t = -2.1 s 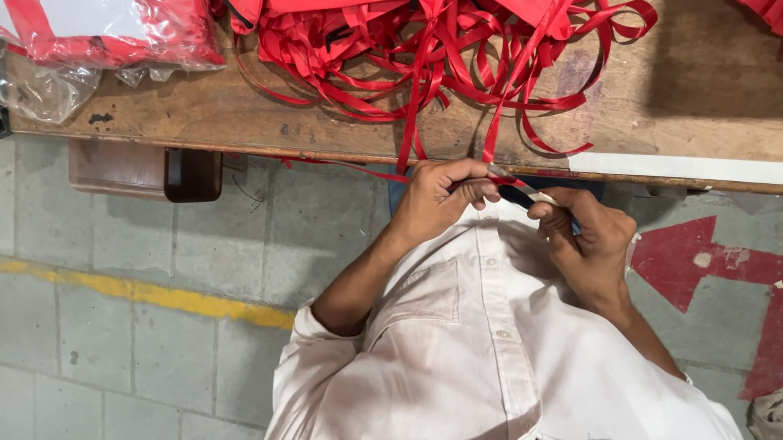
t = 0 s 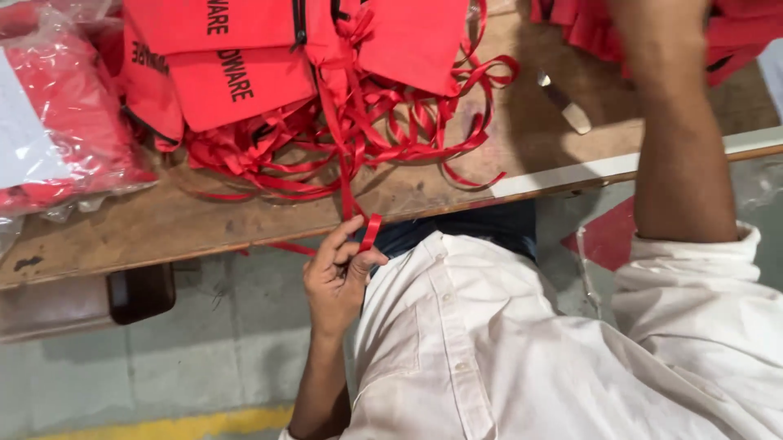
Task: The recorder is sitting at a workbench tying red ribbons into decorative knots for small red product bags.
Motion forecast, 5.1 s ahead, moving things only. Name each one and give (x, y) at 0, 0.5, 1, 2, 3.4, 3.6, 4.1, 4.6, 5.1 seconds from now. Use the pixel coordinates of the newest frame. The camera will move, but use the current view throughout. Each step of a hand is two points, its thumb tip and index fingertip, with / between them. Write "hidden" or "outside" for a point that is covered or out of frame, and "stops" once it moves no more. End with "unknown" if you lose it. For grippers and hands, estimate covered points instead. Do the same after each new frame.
red HARDWARE zipper pouch: hidden hidden hidden (438, 124) (446, 158) stops
long red satin ribbon: (369, 231) (395, 236) (400, 232) (371, 238) (366, 252) (368, 253) (368, 251) (371, 252) (450, 263)
left hand: (374, 249)/(358, 216) (398, 256)/(386, 224) (403, 252)/(391, 221) (462, 202)/(449, 163) (453, 237)/(452, 216) (458, 239)/(459, 220) (465, 244)/(464, 223) (465, 247)/(467, 222) (463, 238)/(464, 220)

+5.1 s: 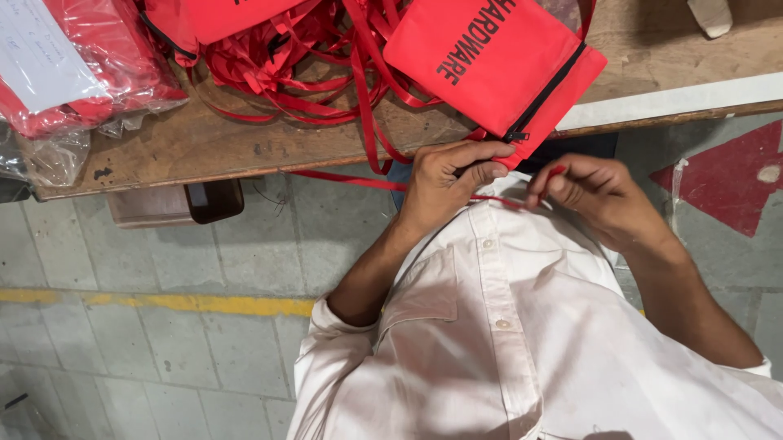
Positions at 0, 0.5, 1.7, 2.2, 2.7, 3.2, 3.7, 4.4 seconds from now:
long red satin ribbon: (489, 199) (495, 202) (493, 195) (490, 193) (496, 185) (499, 181) (491, 174) (440, 172)
left hand: (506, 170)/(509, 148) (499, 167)/(505, 146) (494, 164)/(501, 141) (496, 165)/(501, 145) (499, 166)/(501, 149) (495, 171)/(491, 144) (482, 149)/(475, 133) (472, 151)/(450, 153)
right hand: (556, 181)/(537, 187) (539, 187)/(554, 166) (521, 172)/(542, 160) (514, 165)/(537, 149) (530, 176)/(544, 154) (522, 166)/(545, 154) (514, 163)/(536, 147) (494, 159)/(495, 136)

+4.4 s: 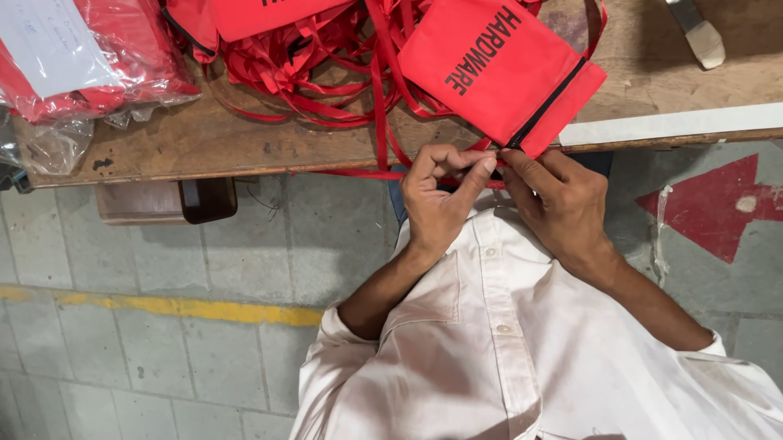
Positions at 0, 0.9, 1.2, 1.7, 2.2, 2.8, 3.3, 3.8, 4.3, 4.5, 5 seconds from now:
red HARDWARE zipper pouch: (502, 73) (504, 65) (492, 61) (485, 60) (429, 150) (431, 216) (491, 185) (419, 188) (468, 239) (462, 215) (468, 193)
long red satin ribbon: (453, 181) (410, 209) (397, 221) (377, 226) (319, 281) (299, 283) (309, 288) (328, 259) (343, 256) (331, 256) (334, 254)
left hand: (485, 162)/(463, 164) (514, 185)/(515, 166) (502, 192)/(500, 180) (493, 186)/(513, 181) (464, 251)/(472, 213) (477, 290)/(479, 257) (477, 263)/(472, 263) (495, 255)/(490, 260) (480, 236)/(496, 227) (450, 201)/(466, 184) (463, 209)/(476, 188)
right hand: (505, 172)/(508, 150) (531, 169)/(531, 148) (516, 153)/(519, 141) (577, 160)/(585, 146) (476, 238)/(475, 232) (494, 252)/(474, 264) (497, 223)/(510, 224) (520, 209)/(501, 202) (490, 206)/(504, 181) (479, 221)/(521, 180) (488, 192)/(497, 185)

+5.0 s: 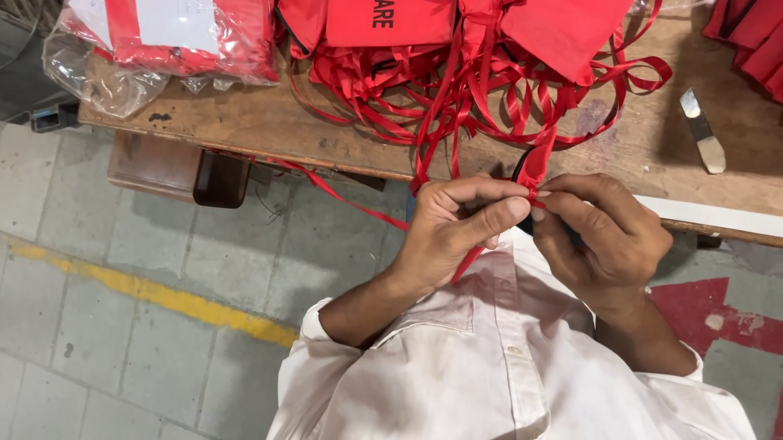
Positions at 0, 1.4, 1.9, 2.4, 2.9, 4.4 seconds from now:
red HARDWARE zipper pouch: (520, 196) (514, 223) (513, 217) (518, 232) (524, 240) (508, 208)
long red satin ribbon: (394, 222) (397, 232) (401, 222) (401, 211) (408, 207) (404, 218)
left hand: (513, 207)/(525, 195) (508, 218)/(511, 196) (507, 211)/(509, 186) (502, 208)/(519, 187) (520, 217)/(526, 201) (504, 195)/(517, 192)
right hand: (536, 198)/(549, 190) (527, 211)/(530, 196) (519, 196)/(525, 186) (529, 189)/(524, 194) (532, 197)/(525, 203) (531, 196)/(537, 187)

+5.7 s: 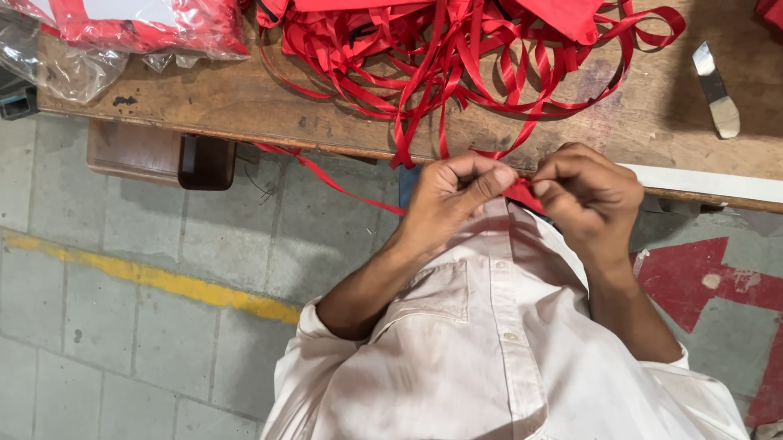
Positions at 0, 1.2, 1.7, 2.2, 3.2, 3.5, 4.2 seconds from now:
metal knife with black-wrapped handle: (716, 90) (716, 90) (716, 90) (735, 66) (589, 188) (517, 184) (540, 205)
red HARDWARE zipper pouch: (516, 189) (768, 40) (634, 25) (570, 17) stops
long red satin ribbon: (391, 209) (489, 141) (503, 235) (505, 172) (501, 202) (495, 197) (526, 200)
left hand: (503, 177)/(514, 177) (446, 165)/(446, 144) (470, 249)/(493, 241) (514, 172)/(513, 157) (496, 211)/(501, 204) (489, 206)/(495, 205) (525, 221)/(546, 182)
right hand: (541, 184)/(539, 178) (758, 86)/(754, 44) unknown

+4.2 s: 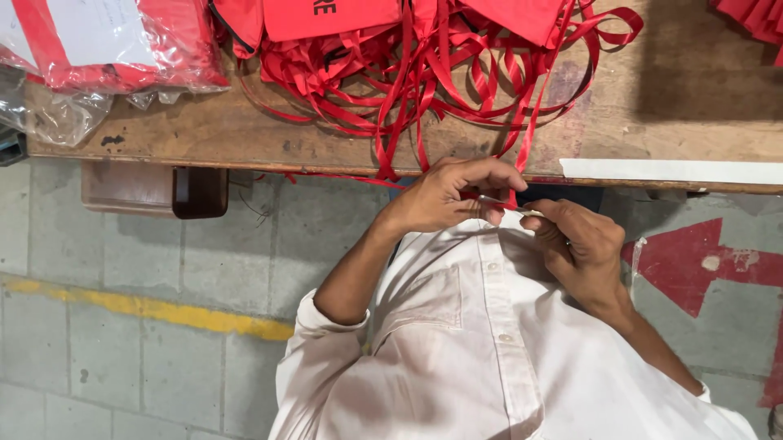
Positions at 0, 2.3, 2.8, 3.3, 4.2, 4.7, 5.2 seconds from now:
metal knife with black-wrapped handle: (511, 207) hidden (684, 97) stops
red HARDWARE zipper pouch: hidden hidden hidden hidden (537, 87) (545, 113) (538, 121)
long red satin ribbon: (504, 202) (374, 229) (392, 224) (390, 222) (419, 218) (420, 197) (422, 197)
left hand: (504, 222)/(521, 182) (467, 217)/(463, 183) (483, 220)/(479, 186) (488, 219)/(488, 187) (532, 209)/(518, 152) (527, 197)/(518, 169) (514, 215)/(524, 199)
right hand: (548, 227)/(534, 203) outside unknown

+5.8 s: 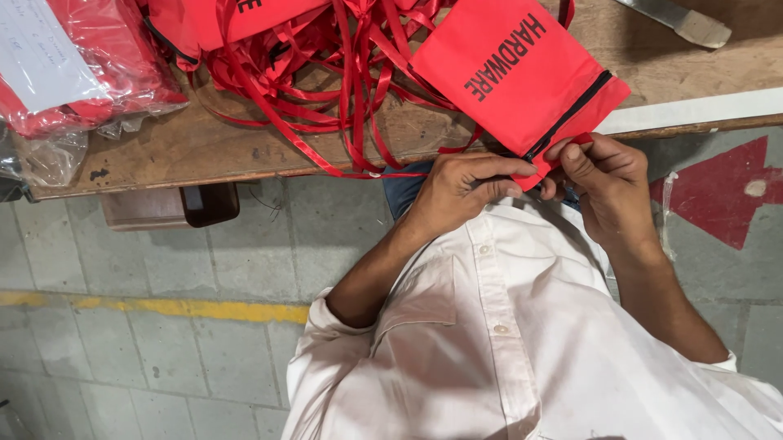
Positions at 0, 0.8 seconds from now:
long red satin ribbon: (410, 175) (499, 206)
right hand: (573, 148)/(554, 155) (559, 192)/(541, 199)

